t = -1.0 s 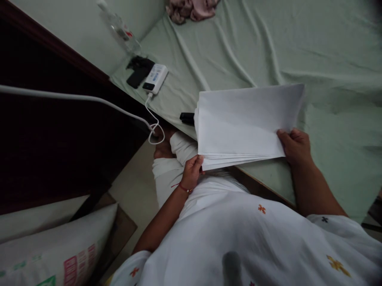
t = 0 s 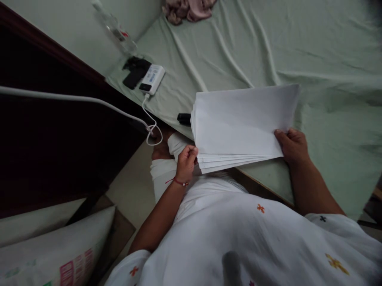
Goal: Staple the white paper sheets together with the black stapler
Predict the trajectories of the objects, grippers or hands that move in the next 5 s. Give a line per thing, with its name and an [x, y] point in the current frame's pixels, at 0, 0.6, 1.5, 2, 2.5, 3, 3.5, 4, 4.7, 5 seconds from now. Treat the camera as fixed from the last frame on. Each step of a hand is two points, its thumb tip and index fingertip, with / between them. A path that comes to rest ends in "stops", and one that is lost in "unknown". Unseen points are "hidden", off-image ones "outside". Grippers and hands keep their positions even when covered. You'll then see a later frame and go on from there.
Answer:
stack of white paper sheets: [242, 127] [242, 128] [254, 108] [273, 121] [272, 130] [265, 135] [252, 109] [245, 116] [262, 105] [254, 112]
left hand: [200, 147]/[196, 154] [202, 145]/[196, 156] [202, 131]/[201, 129] [224, 128]/[214, 115] [225, 134]/[223, 125] [220, 136]/[222, 132] [212, 130]/[215, 125] [213, 131]/[211, 135] [202, 122]/[207, 133] [208, 124]/[204, 136]
right hand: [273, 130]/[274, 135] [272, 131]/[273, 135] [282, 133]/[289, 127] unknown

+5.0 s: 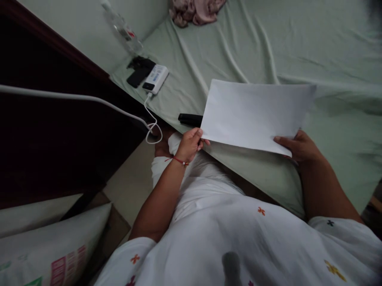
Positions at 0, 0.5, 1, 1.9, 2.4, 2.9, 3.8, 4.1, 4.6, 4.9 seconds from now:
stack of white paper sheets: [254, 116] [255, 117] [253, 116] [263, 104] [242, 136] [236, 139] [241, 134] [243, 129] [243, 133] [241, 141]
left hand: [209, 126]/[204, 137] [194, 127]/[194, 127] [194, 134]/[202, 116] [199, 132]/[201, 116] [191, 152]/[203, 150] [195, 151]/[198, 157] [200, 157]/[201, 163] [203, 159]/[203, 163] [195, 156]/[195, 155] [196, 154]/[194, 158]
right hand: [270, 139]/[278, 140] [271, 140]/[284, 142] [263, 137]/[275, 142] [273, 130]/[276, 135] [266, 146]/[273, 152] [264, 141]/[265, 143] [268, 135]/[268, 136] [270, 134]/[269, 134] [270, 140]/[272, 142] [269, 140]/[269, 141]

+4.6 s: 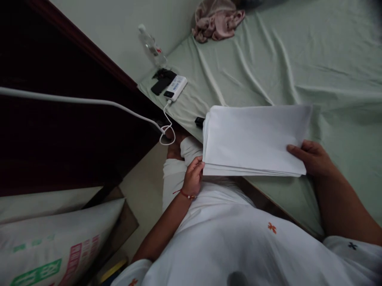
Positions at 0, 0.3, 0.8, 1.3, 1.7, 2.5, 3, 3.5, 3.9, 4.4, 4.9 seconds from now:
stack of white paper sheets: [255, 141] [253, 149] [255, 146] [258, 144] [259, 138] [256, 140] [256, 139] [254, 142] [255, 141] [255, 151] [255, 146]
left hand: [206, 160]/[206, 160] [207, 159]/[204, 162] [208, 160]/[205, 164] [208, 163]/[202, 151] [212, 167]/[205, 154] [215, 169]/[218, 164] [210, 163]/[210, 168] [211, 161]/[206, 166] [212, 162]/[207, 165] [212, 165]/[207, 168] [212, 166]/[209, 167]
right hand: [284, 149]/[287, 152] [283, 149]/[284, 150] [285, 144]/[286, 142] [289, 142]/[291, 141] [292, 141]/[292, 136] [289, 141]/[291, 137] [290, 141]/[290, 136] [289, 140]/[295, 139] [292, 138]/[302, 138] [298, 143]/[303, 141] [296, 139]/[304, 141]

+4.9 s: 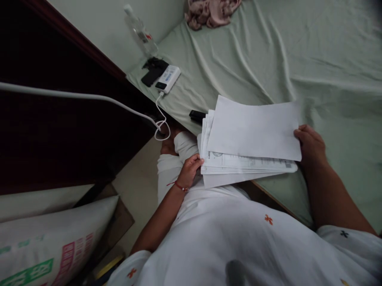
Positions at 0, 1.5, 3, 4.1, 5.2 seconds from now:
stack of white paper sheets: [251, 140] [248, 143] [250, 145] [252, 145] [254, 147]
left hand: [207, 160]/[204, 162] [213, 149]/[214, 152] [208, 149]/[212, 152] [202, 143]/[209, 146] [203, 148]/[202, 147]
right hand: [290, 132]/[298, 134] [287, 137]/[294, 135] [279, 140]/[281, 137] [286, 140]/[288, 137] [288, 140]/[291, 138]

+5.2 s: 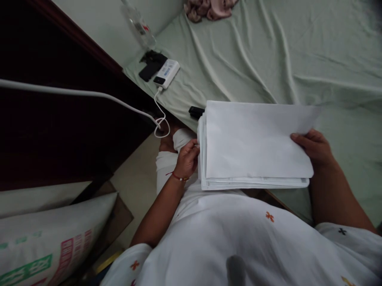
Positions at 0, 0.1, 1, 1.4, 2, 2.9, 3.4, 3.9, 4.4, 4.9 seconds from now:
stack of white paper sheets: [254, 145] [254, 143] [251, 138] [250, 139] [250, 140] [247, 141] [246, 143] [247, 145] [246, 146] [240, 140]
left hand: [202, 145]/[201, 144] [202, 144]/[197, 139] [206, 144]/[199, 144] [202, 142]/[196, 139] [204, 143]/[202, 144] [203, 143]/[195, 140] [201, 139]/[204, 144] [208, 143]/[206, 146] [203, 144]/[202, 149] [207, 143]/[208, 138]
right hand: [289, 137]/[292, 136] [288, 137]/[290, 135] [284, 133]/[287, 127] [285, 135]/[288, 129] [283, 135]/[286, 130] [283, 132]/[290, 136] [283, 134]/[287, 135] [280, 134]/[289, 138] [281, 133]/[288, 138] [277, 133]/[284, 130]

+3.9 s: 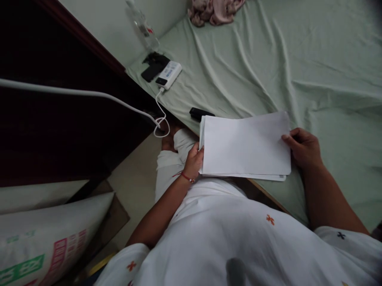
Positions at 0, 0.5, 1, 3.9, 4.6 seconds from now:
stack of white paper sheets: [246, 147] [245, 148] [240, 142] [257, 121] [249, 123]
left hand: [208, 144]/[205, 147] [203, 145]/[202, 150] [207, 144]/[208, 139] unknown
right hand: [279, 137]/[287, 141] [280, 136]/[286, 142] [276, 136]/[283, 133] [272, 145]/[276, 142] [270, 149]/[274, 157]

